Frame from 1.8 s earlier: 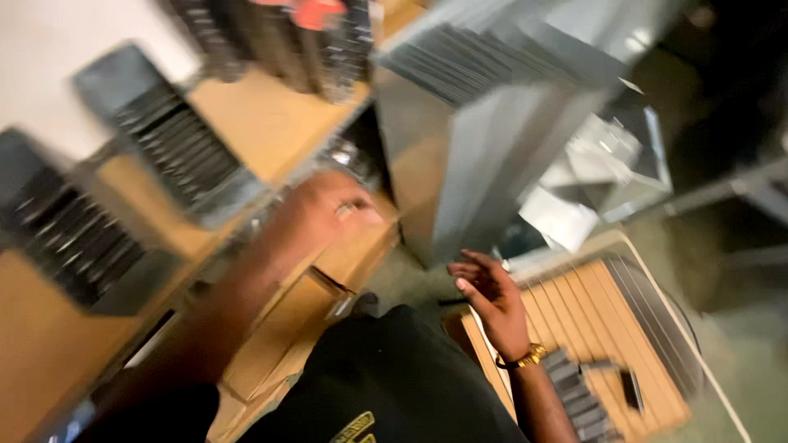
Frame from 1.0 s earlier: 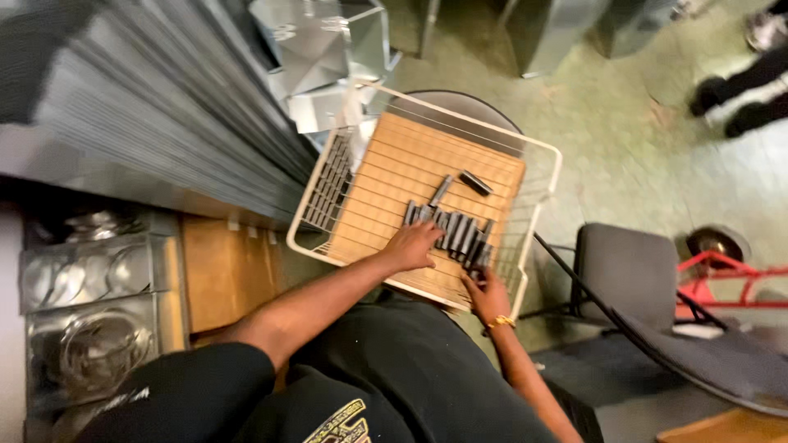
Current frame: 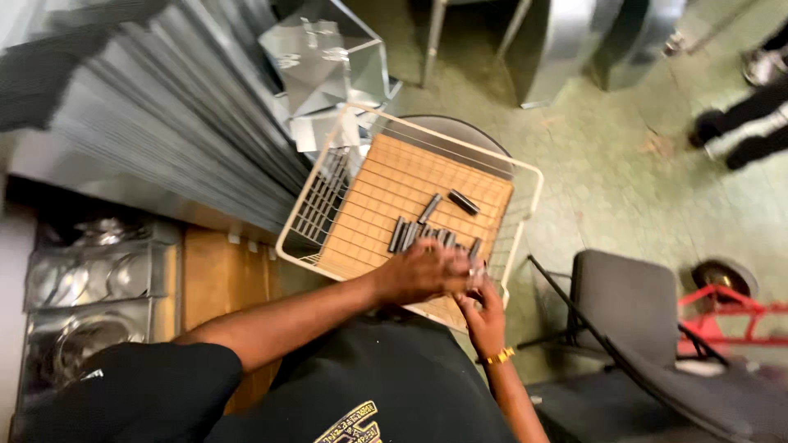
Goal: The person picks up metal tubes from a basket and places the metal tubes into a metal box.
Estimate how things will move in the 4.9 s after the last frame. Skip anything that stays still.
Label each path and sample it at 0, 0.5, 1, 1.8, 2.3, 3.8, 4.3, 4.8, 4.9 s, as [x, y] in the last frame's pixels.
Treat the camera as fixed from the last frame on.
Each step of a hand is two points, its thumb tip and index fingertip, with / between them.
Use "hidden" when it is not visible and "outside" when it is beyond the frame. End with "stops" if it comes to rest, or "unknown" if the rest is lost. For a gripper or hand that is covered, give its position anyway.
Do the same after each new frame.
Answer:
short dark metal tube: [461, 268] [367, 261] [64, 381] outside hidden hidden hidden hidden hidden
short dark metal tube: hidden hidden hidden hidden hidden hidden [415, 252] [184, 293] [149, 298]
left hand: [456, 287]/[478, 283] [361, 295]/[341, 252] [76, 393]/[48, 377] outside outside [353, 266]/[343, 263] [354, 261]/[345, 242] [225, 315]/[219, 293] [184, 320]/[176, 298]
right hand: [455, 293]/[460, 284] [373, 272]/[373, 257] [192, 357]/[150, 321] outside outside [433, 282]/[449, 236] [385, 272]/[430, 207] [222, 319]/[186, 298] [189, 333]/[135, 313]

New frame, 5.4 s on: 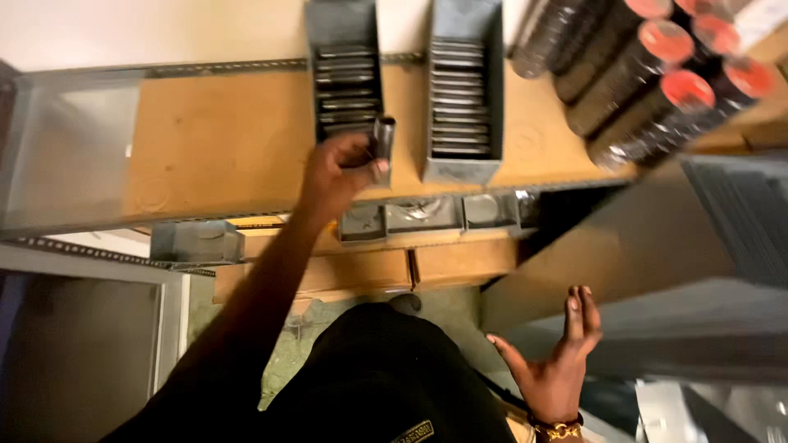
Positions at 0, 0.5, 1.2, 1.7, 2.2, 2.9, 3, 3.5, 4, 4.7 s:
short dark metal tube: [383, 148] [353, 68] [357, 65] hidden hidden hidden hidden hidden hidden hidden
left hand: [386, 168]/[382, 148] [340, 109]/[337, 95] [373, 91]/[361, 91] [540, 336]/[535, 323] outside outside outside outside outside outside
right hand: [491, 338]/[572, 296] [467, 268]/[528, 205] [478, 312]/[539, 263] [531, 436]/[617, 430] outside outside outside outside outside outside

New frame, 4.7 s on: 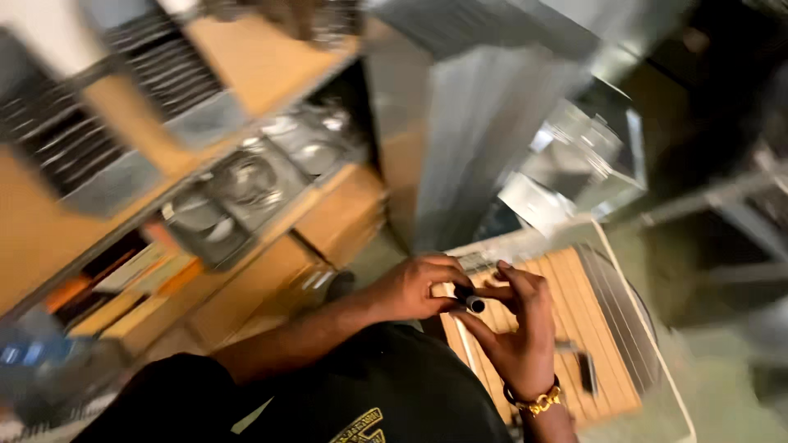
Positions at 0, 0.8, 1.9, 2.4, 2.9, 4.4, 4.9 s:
short dark metal tube: [469, 299] [155, 78] hidden hidden hidden hidden hidden
short dark metal tube: [518, 334] [518, 334] [518, 334] [518, 334] [518, 334] [518, 325] [505, 300]
left hand: [462, 304]/[472, 291] [161, 94]/[144, 82] [221, 41]/[195, 8] [478, 238]/[467, 228] [492, 336]/[500, 332] [518, 338]/[534, 319] [509, 317]/[521, 294]
right hand: [458, 313]/[502, 266] [336, 231]/[341, 179] [364, 222]/[378, 176] [450, 294]/[477, 260] [527, 365]/[556, 354] [506, 379]/[548, 378] [496, 381]/[537, 370]

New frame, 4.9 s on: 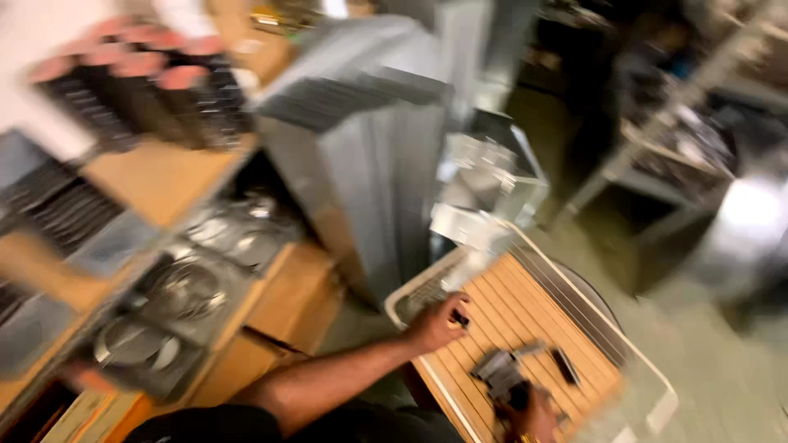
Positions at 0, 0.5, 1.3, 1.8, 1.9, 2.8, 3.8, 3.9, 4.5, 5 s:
short dark metal tube: [458, 319] [321, 291] [112, 309] [80, 308] [76, 308] outside hidden hidden hidden hidden
short dark metal tube: [520, 395] [433, 365] [199, 285] [134, 277] [132, 276] [126, 266] [155, 222] [145, 206] [80, 193] hidden
left hand: [467, 334]/[468, 308] [341, 293]/[330, 279] [139, 314]/[106, 295] [105, 312]/[65, 298] [103, 310]/[58, 298] outside [85, 190]/[74, 178] [115, 231]/[103, 200] [81, 204]/[65, 203] [68, 192]/[71, 199]

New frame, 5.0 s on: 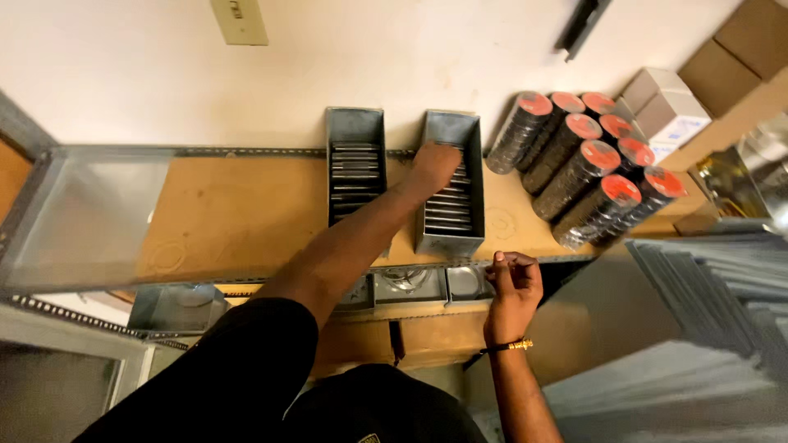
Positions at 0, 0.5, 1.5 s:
left hand: [445, 166]/[444, 174] [452, 171]/[448, 170] outside
right hand: [499, 254]/[502, 262] [500, 298]/[504, 302] outside

